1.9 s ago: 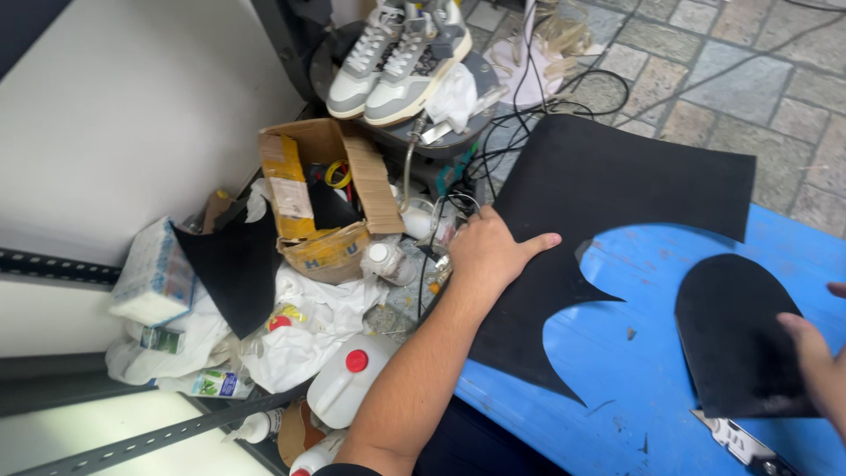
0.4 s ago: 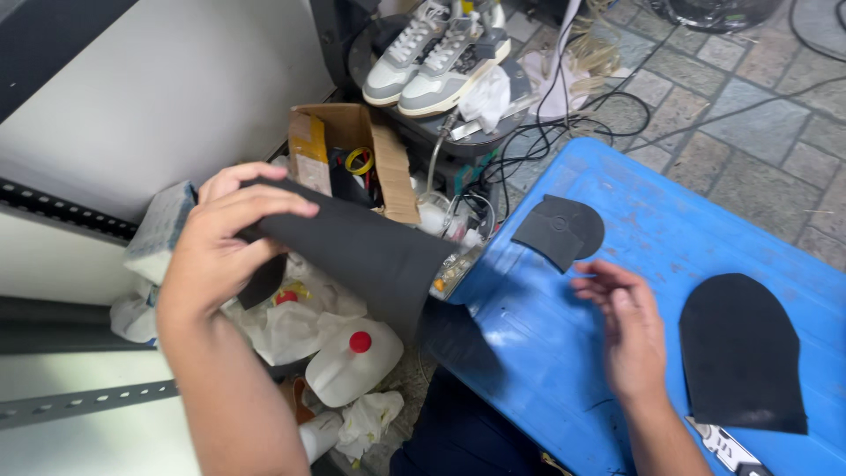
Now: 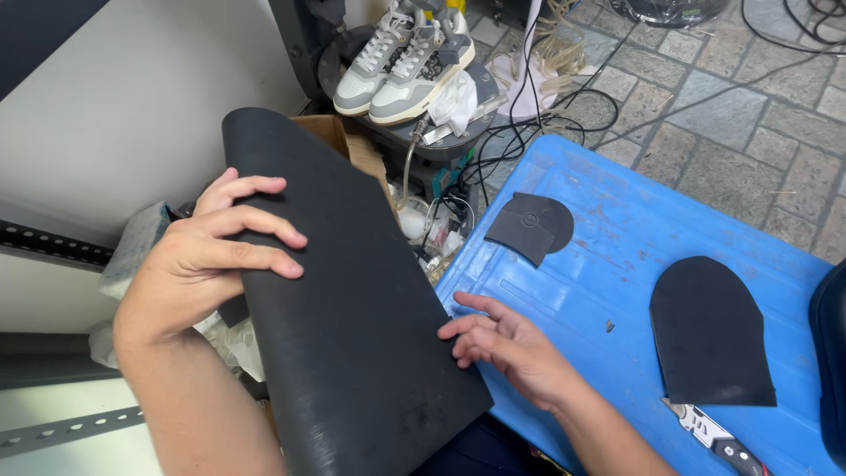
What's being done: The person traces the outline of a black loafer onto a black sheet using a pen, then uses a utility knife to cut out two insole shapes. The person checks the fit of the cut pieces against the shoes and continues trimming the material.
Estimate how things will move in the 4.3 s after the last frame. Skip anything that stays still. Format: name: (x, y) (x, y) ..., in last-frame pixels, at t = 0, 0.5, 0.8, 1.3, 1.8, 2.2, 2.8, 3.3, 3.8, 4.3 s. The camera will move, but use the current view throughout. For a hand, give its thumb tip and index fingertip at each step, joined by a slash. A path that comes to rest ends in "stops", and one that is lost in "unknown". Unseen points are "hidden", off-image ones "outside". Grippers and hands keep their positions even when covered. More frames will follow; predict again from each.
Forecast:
large black rubber sheet: (350, 304) (320, 320) (379, 274) (462, 270) (499, 265) (500, 260) (476, 269) (531, 267) (526, 283) (535, 282)
black cut-out sole piece: (710, 333) (710, 333) (710, 333) (710, 333) (710, 333) (710, 333) (710, 333) (710, 333) (710, 333) (748, 367)
black rubber heel pad: (521, 230) (521, 230) (521, 230) hidden hidden hidden (538, 243) (724, 342) (769, 409) (802, 457)
black rubber heel pad: (556, 222) (556, 222) (556, 222) hidden hidden hidden hidden (685, 365) (704, 425) hidden
left hand: (270, 286)/(292, 270) (237, 250)/(222, 199) (343, 277)/(353, 245) (370, 255)/(351, 213) (594, 315)/(537, 264) (566, 263)/(527, 269) (480, 239)/(474, 265) (616, 298)/(595, 308) (672, 321)/(665, 266) (701, 321)/(705, 280)
right hand: (473, 330)/(457, 297) (436, 353)/(430, 309) (473, 327)/(478, 275) (571, 342)/(578, 302) (551, 342)/(569, 297) (547, 326)/(533, 304) (515, 283)/(565, 215) (752, 352)/(757, 328) (780, 419)/(780, 395) (812, 466)/(823, 443)

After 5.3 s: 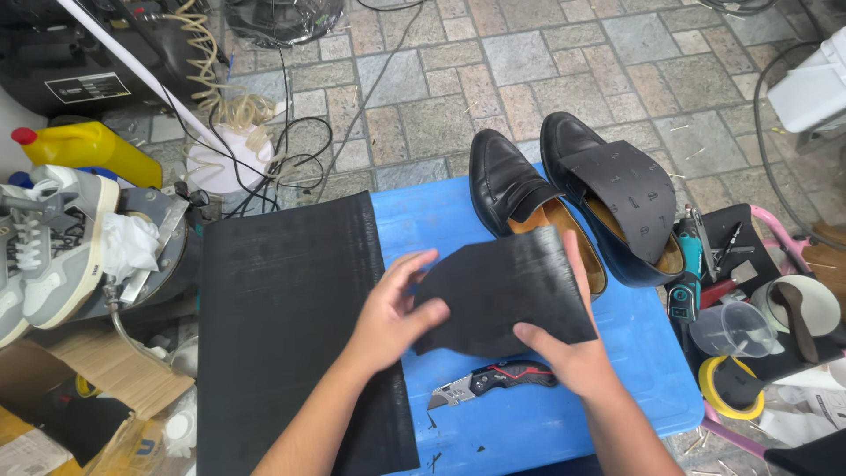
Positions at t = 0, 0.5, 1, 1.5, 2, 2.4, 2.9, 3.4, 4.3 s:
black cut-out sole piece: (505, 294) (501, 345) (633, 275) (595, 260) (572, 245) (584, 263) (572, 269) stops
black rubber heel pad: hidden hidden (456, 320) (453, 319) (412, 279) (386, 262) (377, 265) (381, 414) (359, 416)
black rubber heel pad: hidden hidden (483, 314) (485, 312) (455, 324) stops
black and red utility knife: (496, 379) (496, 379) (496, 379) (496, 379) (496, 379) (496, 379) (496, 379) (496, 379) (424, 309)
left hand: (448, 320)/(433, 250) (477, 386)/(462, 281) (467, 358)/(457, 278) (455, 356)/(458, 275) (431, 304)/(404, 252) (380, 257)/(382, 252) (359, 256)/(383, 244) (315, 397)/(314, 341) (372, 434)/(332, 371)
right hand: (521, 332)/(565, 248) (495, 397)/(531, 295) (624, 281)/(664, 276) (571, 285)/(640, 250) (580, 272)/(597, 275) (582, 319)/(623, 255) (469, 350)/(474, 319) (403, 420)/(372, 402) (439, 326)/(431, 292)

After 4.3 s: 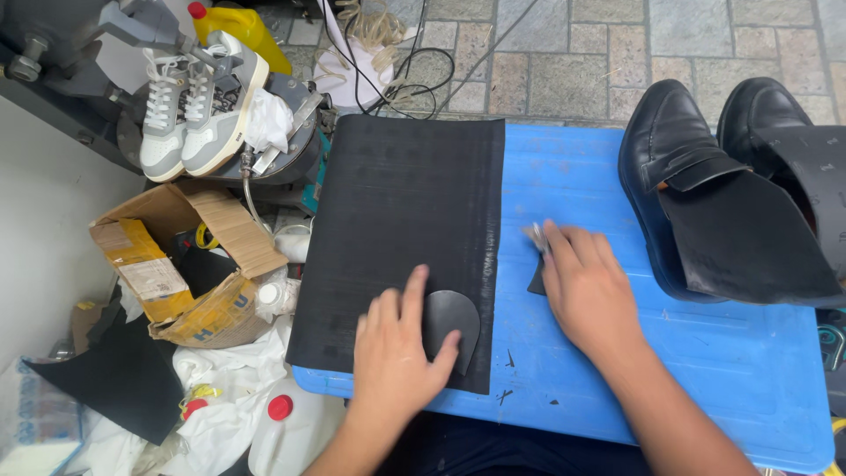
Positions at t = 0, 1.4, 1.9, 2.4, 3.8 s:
black rubber heel pad: (449, 325) (421, 346) (458, 343) (450, 344) (440, 343)
black and red utility knife: (542, 242) (563, 222) stops
black pen: hidden hidden hidden (708, 338) (526, 296)
left hand: (457, 346)/(434, 277) (401, 358)/(422, 305) (444, 386)/(465, 305) (439, 387)/(456, 293) (443, 387)/(440, 293)
right hand: (548, 266)/(549, 229) outside unknown

